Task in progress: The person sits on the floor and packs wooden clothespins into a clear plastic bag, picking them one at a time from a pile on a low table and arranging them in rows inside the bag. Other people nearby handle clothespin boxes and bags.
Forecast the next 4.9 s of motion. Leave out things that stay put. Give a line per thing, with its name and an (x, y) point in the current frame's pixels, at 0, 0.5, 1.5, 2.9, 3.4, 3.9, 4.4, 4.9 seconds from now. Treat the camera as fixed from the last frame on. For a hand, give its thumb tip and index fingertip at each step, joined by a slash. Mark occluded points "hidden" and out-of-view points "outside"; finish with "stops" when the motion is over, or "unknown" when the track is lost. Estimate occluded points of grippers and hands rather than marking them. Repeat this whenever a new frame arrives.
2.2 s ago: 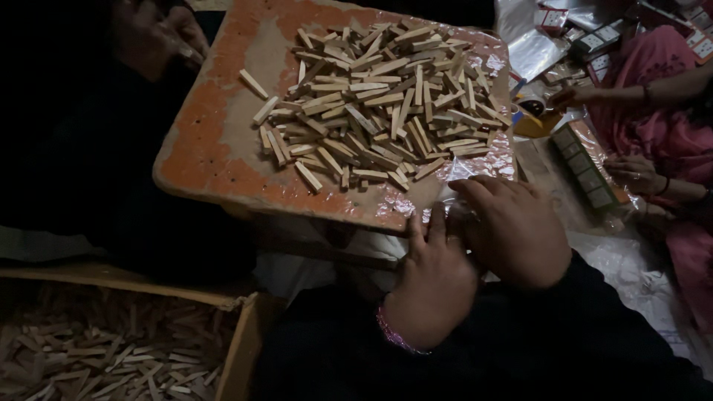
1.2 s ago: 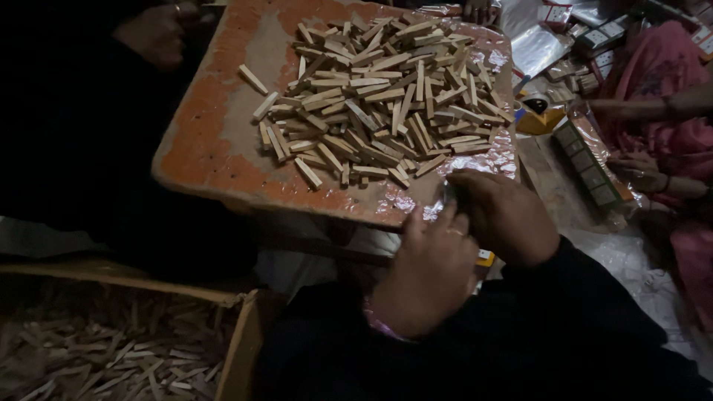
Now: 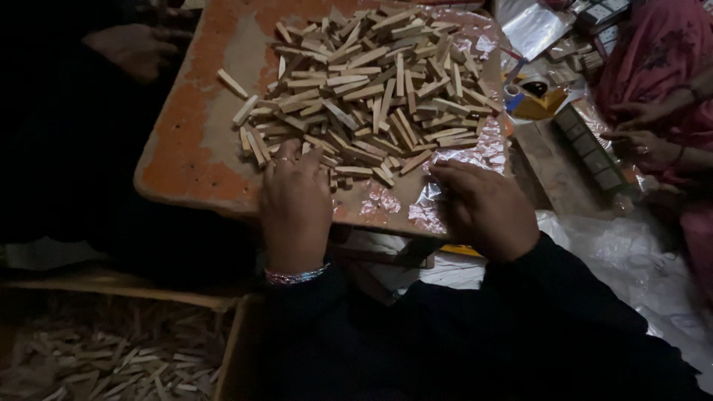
bunch of wooden clothespins: hidden hidden (313, 168) hidden (369, 197) stops
left hand: (319, 171)/(316, 151) (321, 178)/(316, 161) (317, 180)/(296, 158) (353, 217)/(360, 194) (363, 223)/(362, 221) (370, 218)/(352, 192) (365, 221)/(354, 196) (364, 198)/(345, 179)

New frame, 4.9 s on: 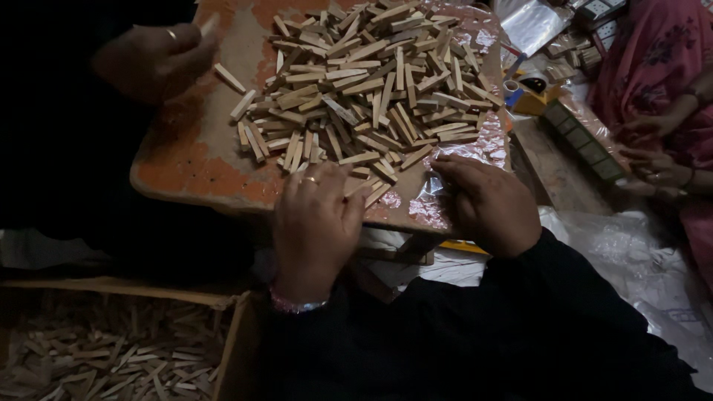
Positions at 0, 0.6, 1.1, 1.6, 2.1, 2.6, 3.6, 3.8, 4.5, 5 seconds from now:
left hand: (365, 194)/(345, 174) (355, 175)/(342, 156) (355, 161)/(345, 163) (353, 191)/(351, 176) (390, 214)/(379, 205) (387, 217)/(369, 212) (382, 219)/(348, 197) (381, 217)/(350, 198) (379, 214)/(354, 193) (379, 213)/(354, 189)

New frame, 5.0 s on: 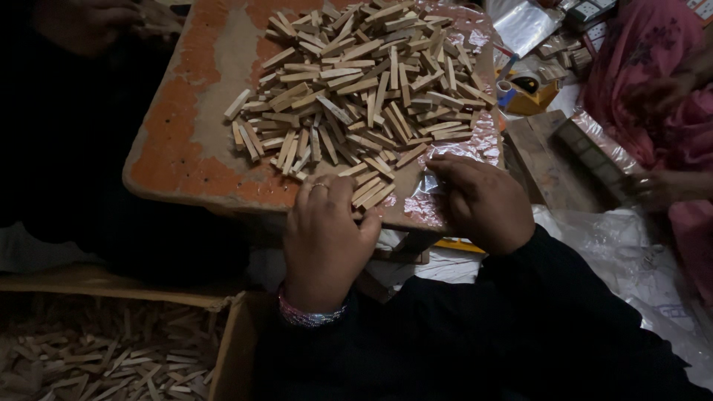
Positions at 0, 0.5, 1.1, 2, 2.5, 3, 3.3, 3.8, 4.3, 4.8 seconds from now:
small clear plastic bag: (427, 187) (427, 186) (434, 176) (443, 166) (439, 171) (436, 174) (425, 188) (434, 181) (446, 177) (445, 176)
bunch of wooden clothespins: (372, 193) (371, 191) (371, 192) (425, 207) (425, 199) (416, 202) (410, 204) (419, 204) (427, 196) (424, 187)
left hand: (375, 212)/(349, 188) (376, 209)/(350, 188) (374, 208)/(355, 195) (421, 226)/(404, 201) (430, 214)/(412, 196) (430, 221)/(412, 181) (422, 235)/(402, 206) (422, 223)/(407, 203) (432, 213)/(414, 197) (430, 211)/(405, 190)
right hand: (444, 188)/(432, 165) (454, 188)/(432, 161) (444, 189)/(439, 159) (439, 184)/(434, 163) (433, 191)/(438, 186) (435, 209)/(428, 199) (425, 228)/(423, 213) (433, 220)/(426, 182) (445, 222)/(448, 205) (446, 214)/(451, 208)

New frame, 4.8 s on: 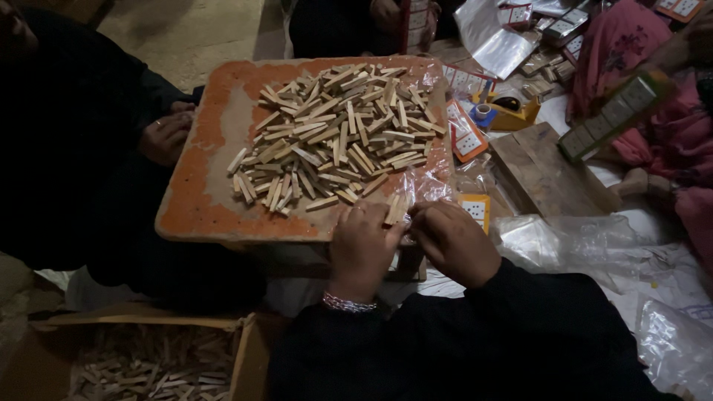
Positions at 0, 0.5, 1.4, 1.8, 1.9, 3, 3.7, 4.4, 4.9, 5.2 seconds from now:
bunch of wooden clothespins: (397, 209) (396, 209) (400, 202) (405, 197) (404, 196) (402, 194) (395, 202) (397, 196) stops
left hand: (405, 230)/(384, 214) (385, 225)/(383, 213) (390, 217)/(385, 216) (394, 212)/(388, 211) (392, 212)/(389, 210) (395, 219)/(387, 213) (387, 228)/(381, 223) (387, 224)/(382, 207) (393, 211)/(383, 208) (390, 216)/(381, 206)
right hand: (414, 231)/(419, 225) (414, 235)/(418, 226) (410, 233)/(416, 222) (413, 233)/(414, 225) (412, 234)/(415, 224) (412, 235)/(415, 223) (416, 241)/(415, 226) (417, 238)/(411, 212) (414, 238)/(412, 216) (417, 239)/(408, 204)

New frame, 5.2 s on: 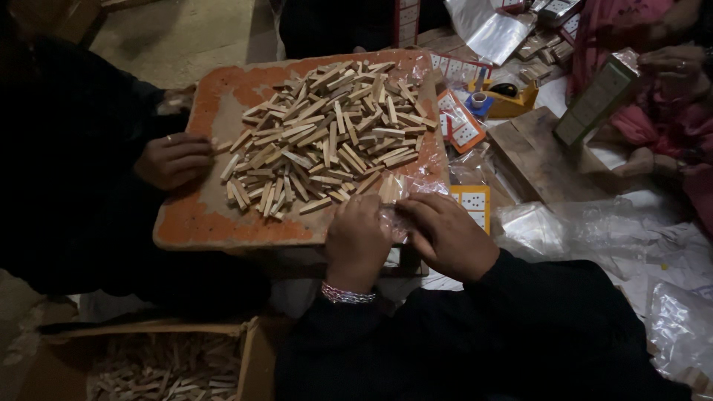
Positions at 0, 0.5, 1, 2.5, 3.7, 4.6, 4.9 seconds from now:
left hand: (386, 213)/(377, 203) (381, 207)/(373, 202) (387, 210)/(375, 206) (320, 203)/(312, 183) (366, 185)/(353, 171) (331, 218)/(319, 223) (334, 218)/(323, 217)
right hand: (414, 234)/(402, 200) (412, 235)/(408, 216) (412, 231)/(402, 207) (413, 229)/(407, 201) stops

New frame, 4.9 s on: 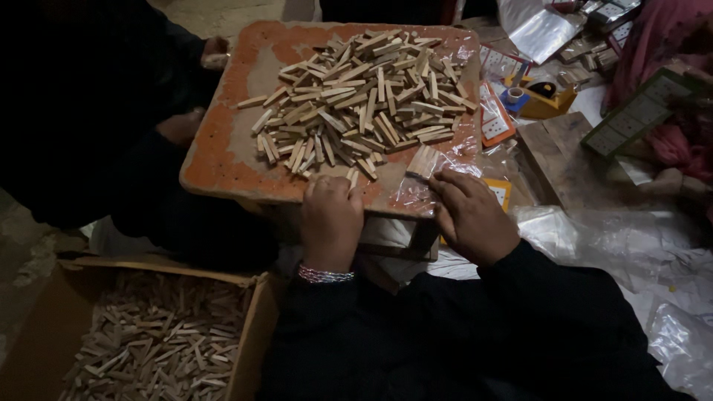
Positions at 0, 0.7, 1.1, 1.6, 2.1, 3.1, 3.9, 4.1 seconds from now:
bunch of wooden clothespins: (351, 178) (350, 182) (350, 182) (350, 182) (348, 182) (347, 180) (359, 194) (382, 210)
left hand: (357, 187)/(345, 184) (283, 171)/(280, 172) (290, 193)/(290, 190) (329, 174)/(328, 173) (329, 182)/(322, 177) (354, 192)/(335, 185) (363, 211)/(346, 198) (383, 228)/(368, 212)

